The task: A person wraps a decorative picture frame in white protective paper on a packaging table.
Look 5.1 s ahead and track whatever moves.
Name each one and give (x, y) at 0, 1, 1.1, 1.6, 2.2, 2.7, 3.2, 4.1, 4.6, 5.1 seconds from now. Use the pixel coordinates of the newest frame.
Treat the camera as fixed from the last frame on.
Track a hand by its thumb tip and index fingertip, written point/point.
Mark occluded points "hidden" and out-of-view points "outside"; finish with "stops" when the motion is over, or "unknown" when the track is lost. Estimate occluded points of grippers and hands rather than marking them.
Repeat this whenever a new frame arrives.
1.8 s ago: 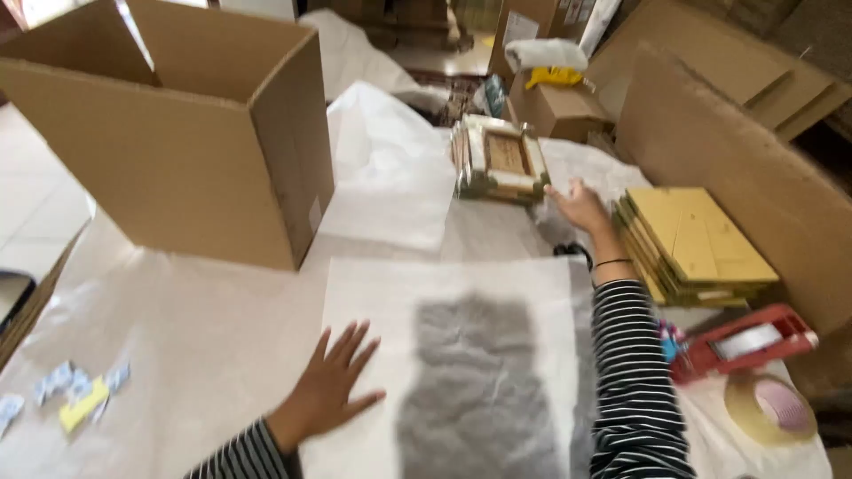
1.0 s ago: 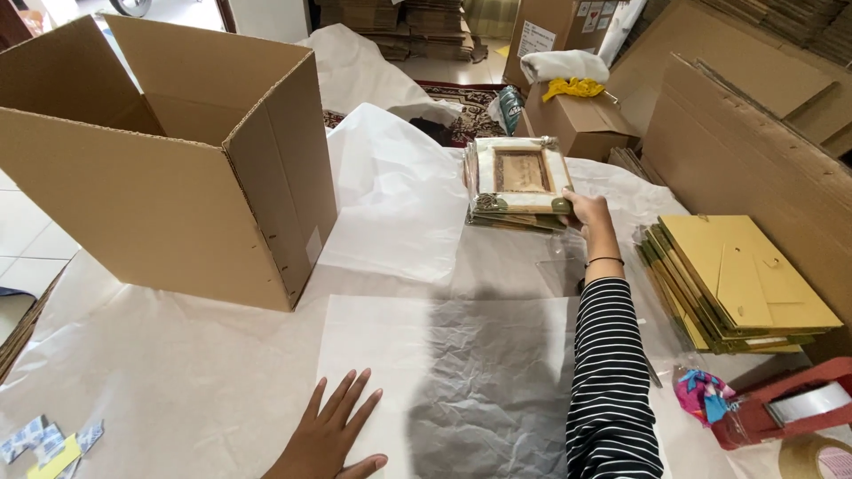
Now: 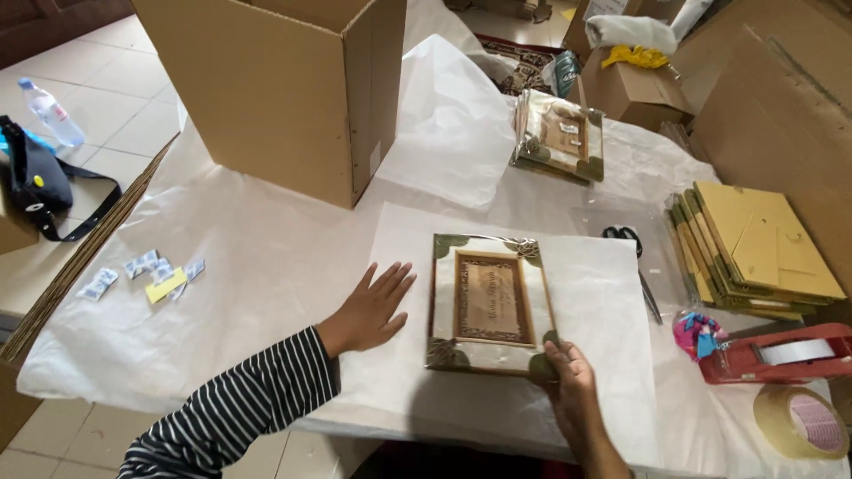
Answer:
white picture frame with green corners: (491, 302) (457, 313) (458, 312) (517, 327) (501, 318) (496, 320) (495, 320) (493, 316) (514, 307) (488, 312)
left hand: (407, 314)/(414, 275) (390, 302)/(408, 268) (390, 303)/(408, 267) (393, 306)/(409, 271) (395, 310)/(427, 288) (426, 335)/(441, 306) (429, 339)/(444, 304) (432, 337)/(437, 286) (430, 344)/(439, 301) (422, 310)/(417, 269)
right hand: (548, 346)/(549, 343) (498, 376)/(501, 367) (502, 376)/(503, 360) (593, 319)/(585, 307) (549, 286)/(558, 277) (542, 286)/(569, 281) (515, 346)/(543, 307) (508, 383)/(510, 337) (547, 337)/(568, 315) (518, 315)/(515, 279)

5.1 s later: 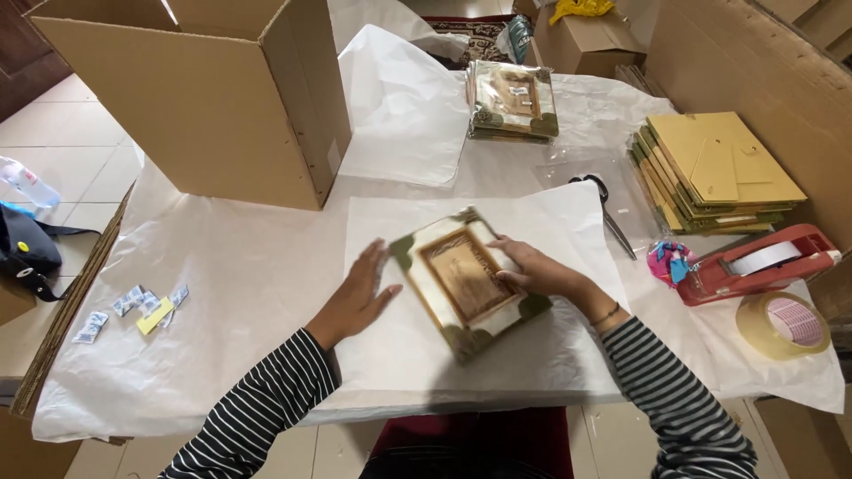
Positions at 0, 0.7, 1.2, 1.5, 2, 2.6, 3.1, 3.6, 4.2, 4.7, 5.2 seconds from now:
white wrapping paper sheet: (482, 285) (482, 285) (482, 285) (479, 283) (472, 293) (459, 289) (458, 286) (459, 286) (460, 289) (450, 288) (446, 287)
left hand: (399, 286)/(390, 249) (400, 318)/(402, 301) (408, 336)/(407, 297) (412, 344)/(414, 286) (415, 343)/(420, 287) (413, 359)/(420, 288) (425, 343)/(423, 282) (424, 342)/(422, 281) (479, 258)/(475, 220) (539, 207)/(522, 201) (531, 190)/(520, 190)
right hand: (494, 274)/(487, 242) (551, 307)/(563, 295) (559, 293)/(557, 289) (606, 308)/(625, 292) (572, 296)/(576, 271) (511, 274)/(512, 289) (520, 260)/(520, 235) (501, 301)/(501, 256) (520, 387)/(516, 322) (572, 376)/(541, 333) (569, 368)/(542, 334)

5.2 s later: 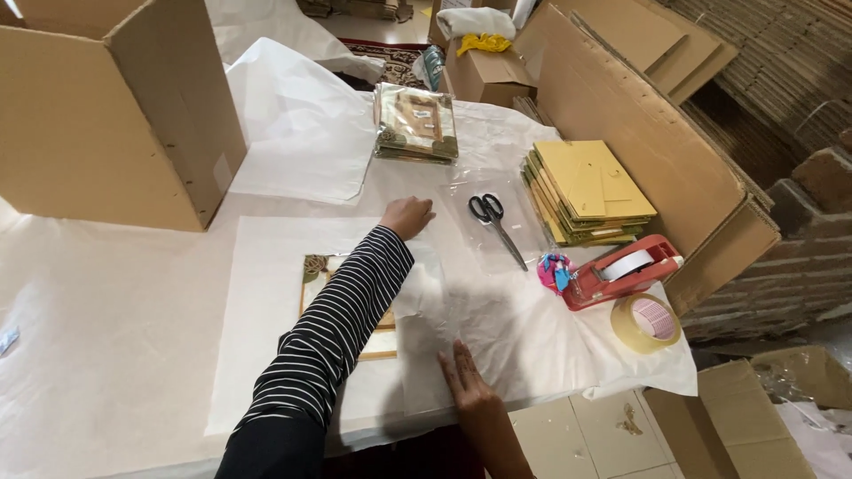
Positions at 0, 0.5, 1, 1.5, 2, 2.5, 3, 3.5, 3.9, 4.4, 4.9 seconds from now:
white wrapping paper sheet: (349, 313) (348, 314) (349, 315) (349, 314) (349, 312) (347, 315) (355, 312) (359, 311) stops
left hand: (434, 212)/(424, 212) (439, 217)/(425, 217) (463, 324)/(458, 273) (423, 341)/(428, 289) (311, 302)/(299, 263) (261, 310)/(250, 278) (304, 299)/(302, 249) (258, 258)/(276, 239) (313, 194)/(321, 192) (333, 251)/(318, 223) (309, 219)/(298, 226)
right hand: (469, 386)/(442, 354) (463, 393)/(445, 366) (468, 401)/(446, 371) (428, 356)/(435, 309) (396, 331)/(400, 298) (397, 332)/(396, 294) (396, 332)/(395, 295) (395, 329)/(394, 292) (396, 333)/(395, 300) stops

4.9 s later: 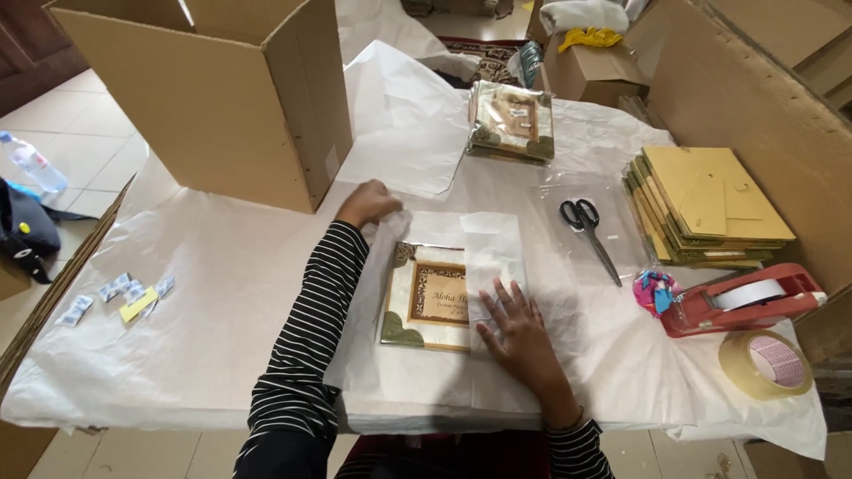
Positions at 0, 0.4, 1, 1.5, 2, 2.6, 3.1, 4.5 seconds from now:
left hand: (401, 210)/(391, 215) (378, 186)/(362, 186) (386, 202)/(364, 190) (371, 222)/(366, 180) (453, 240)/(447, 201) (414, 262)/(399, 238) (460, 272)/(439, 244) (396, 360)/(425, 335)
right hand: (477, 328)/(478, 296) (478, 326)/(480, 291) (477, 326)/(478, 290) (476, 326)/(477, 294) (479, 327)/(479, 297) (477, 326)/(478, 297) (467, 316)/(474, 285) (552, 395)/(519, 368)

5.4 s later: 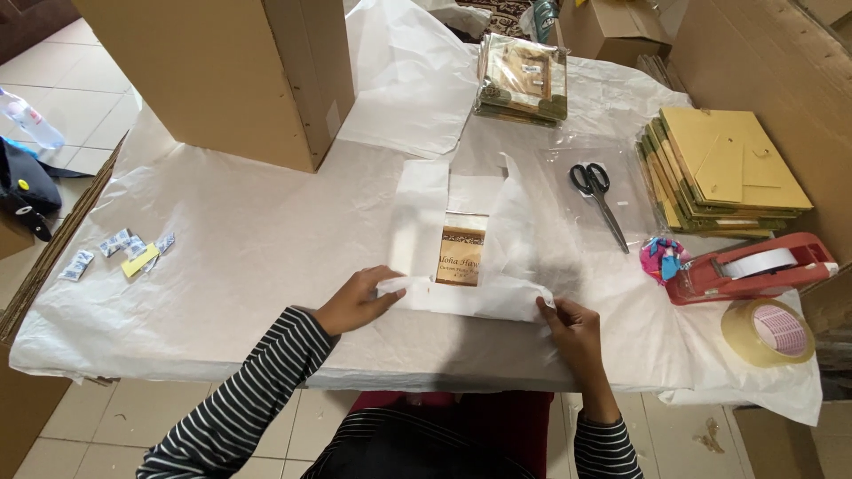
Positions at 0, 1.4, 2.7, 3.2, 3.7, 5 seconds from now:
white picture frame with green corners: (462, 257) (462, 257) (463, 259) (455, 265) (424, 260) (413, 247)
left hand: (404, 295)/(412, 282) (350, 314)/(323, 294) (347, 313)/(326, 293) (348, 311)/(327, 293) (348, 312)/(329, 293) (329, 309)/(313, 286)
right hand: (542, 302)/(540, 316) (547, 331)/(584, 316) (515, 294)/(521, 287) (489, 311)/(503, 290) (422, 320)/(437, 316) (436, 357)/(427, 331)

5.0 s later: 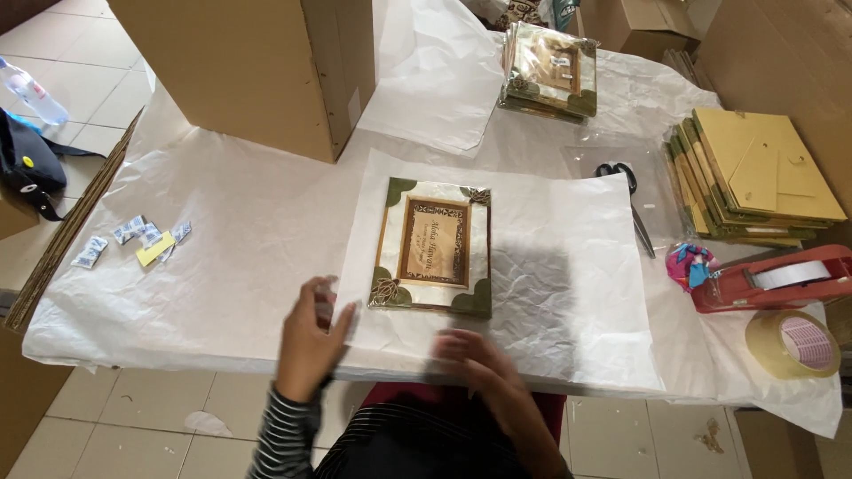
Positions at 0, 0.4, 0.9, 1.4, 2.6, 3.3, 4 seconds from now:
white picture frame with green corners: (434, 245) (434, 245) (434, 245) (434, 245) (452, 265) (473, 285) (477, 285)
white wrapping paper sheet: (493, 269) (493, 269) (509, 269) (506, 269) (494, 230) (484, 233) (484, 239)
left hand: (353, 306)/(336, 282) (373, 289)/(364, 243) (460, 198)/(455, 159) (461, 195)/(455, 158) (411, 227)/(398, 220) (389, 266)/(386, 271) (378, 384)/(395, 350)
right hand: (464, 360)/(452, 332) (605, 375)/(657, 374) (583, 387)/(667, 396) (535, 392)/(574, 370) (510, 294)/(538, 264) (544, 284)/(555, 244) (595, 385)/(575, 354)

